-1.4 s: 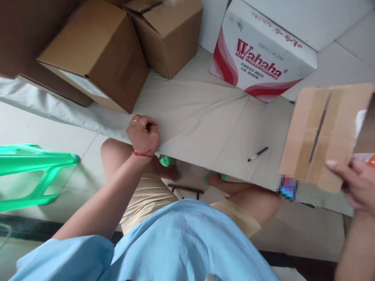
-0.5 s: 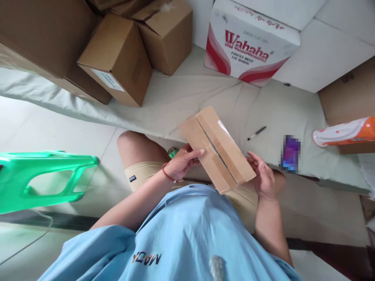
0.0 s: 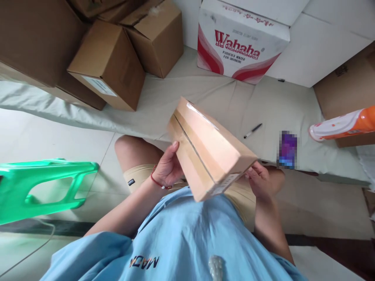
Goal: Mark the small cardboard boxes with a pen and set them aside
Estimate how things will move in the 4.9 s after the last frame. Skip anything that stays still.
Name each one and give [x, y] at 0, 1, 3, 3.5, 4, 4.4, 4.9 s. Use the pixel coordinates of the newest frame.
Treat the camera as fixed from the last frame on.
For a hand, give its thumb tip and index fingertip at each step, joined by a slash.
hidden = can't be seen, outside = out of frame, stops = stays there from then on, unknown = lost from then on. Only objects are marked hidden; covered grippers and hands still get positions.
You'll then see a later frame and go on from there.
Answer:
small flat taped cardboard box: [211, 148] [206, 152] [195, 144] [197, 126] [195, 129] stops
black and white pen: [253, 130] [253, 130] [252, 132] [266, 128] [264, 111] [260, 119] [256, 120]
left hand: [181, 142]/[193, 143] [195, 171]/[196, 160] [198, 144]/[205, 116] [206, 122]/[213, 103] [204, 140]/[222, 129] [205, 142]/[225, 130] [206, 142]/[225, 131]
right hand: [247, 167]/[240, 159] [238, 191]/[244, 159] [262, 132]/[257, 128] [263, 132]/[263, 130] [242, 113]/[246, 113] [242, 117]/[238, 120] [238, 119]/[234, 122]

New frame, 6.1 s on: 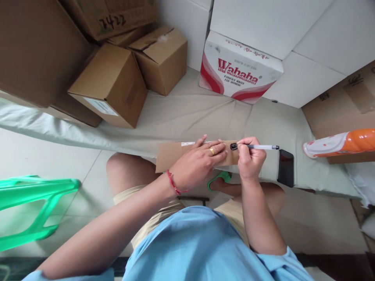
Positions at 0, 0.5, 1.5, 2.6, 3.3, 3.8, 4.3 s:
small flat taped cardboard box: [198, 155] [198, 155] [200, 155] [209, 157] [210, 159] [210, 157] [210, 156]
black and white pen: [258, 147] [259, 150] [271, 151] [259, 150] stops
black smartphone: [286, 168] [286, 168] [286, 168] [285, 170] [252, 164] [252, 165] [286, 168]
left hand: [214, 164]/[228, 156] [214, 164]/[227, 156] [213, 163]/[227, 156] [185, 171]/[185, 144] [186, 172]/[185, 146] [189, 170]/[185, 144] [188, 176]/[167, 138]
right hand: [241, 145]/[237, 147] [243, 148]/[239, 151] [258, 144]/[257, 142] [275, 171]/[288, 172] [237, 176]/[262, 162] [235, 177]/[260, 163] [275, 171]/[291, 170]

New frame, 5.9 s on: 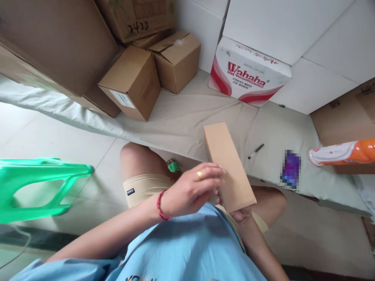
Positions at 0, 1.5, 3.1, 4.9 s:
small flat taped cardboard box: [229, 165] [205, 156] hidden [238, 179]
black and white pen: [256, 151] [256, 151] [256, 151] [294, 184]
left hand: [217, 191]/[226, 190] [192, 158]/[189, 152] unknown

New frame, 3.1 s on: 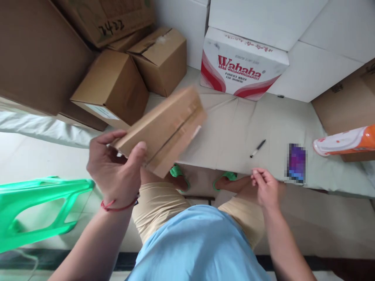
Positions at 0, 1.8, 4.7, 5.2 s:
small flat taped cardboard box: hidden [242, 184] [213, 212] [213, 151]
black and white pen: [258, 148] [303, 184] [270, 159] [261, 167]
right hand: [253, 169]/[250, 170] [293, 170]/[289, 169] [268, 183]/[265, 164] [238, 173]/[257, 163]

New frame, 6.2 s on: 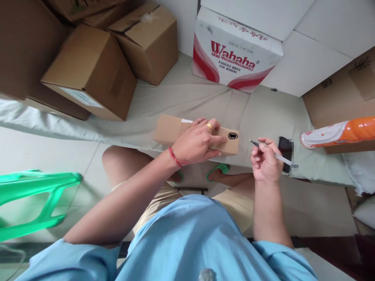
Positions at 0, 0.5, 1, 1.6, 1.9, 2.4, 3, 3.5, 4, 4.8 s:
black and white pen: [272, 154] [257, 138] [257, 140] [262, 142] [263, 143] [265, 145] [258, 144] [257, 142] [257, 141] [278, 165]
right hand: [260, 142]/[260, 141] [241, 132]/[238, 135] [240, 133]/[237, 136] [246, 135]/[243, 137] [247, 136]/[245, 137] [248, 139]/[245, 140] [240, 137]/[237, 140] [238, 135]/[235, 139] [239, 133]/[236, 137] [262, 154]/[261, 154]

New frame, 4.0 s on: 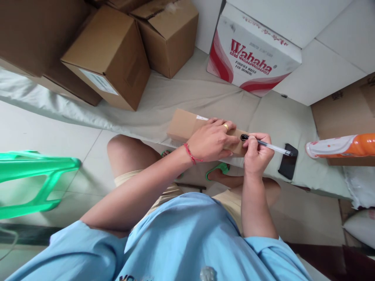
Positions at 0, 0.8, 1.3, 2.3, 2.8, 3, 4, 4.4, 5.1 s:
small flat taped cardboard box: [207, 132] [208, 132] [222, 137] [222, 137] [216, 144] [216, 143] [211, 143] [214, 140] [159, 116]
black and white pen: [268, 145] [288, 172] [261, 153] stops
black smartphone: [288, 162] [288, 162] [288, 162] [287, 171] [261, 159] [256, 154] [256, 156] [263, 163] hidden
left hand: [229, 152]/[234, 144] [230, 152]/[235, 138] [215, 146]/[225, 127] [187, 150]/[178, 101] [190, 155]/[190, 127] [191, 156]/[189, 128] [186, 159]/[176, 125] [190, 157]/[179, 133] [149, 140]/[148, 136]
right hand: [252, 136]/[248, 140] [272, 159]/[270, 159] [258, 155]/[260, 161] [280, 169]/[289, 172] [245, 172]/[271, 158] [240, 166]/[267, 152] [241, 168]/[266, 154] [249, 172]/[271, 160] unknown

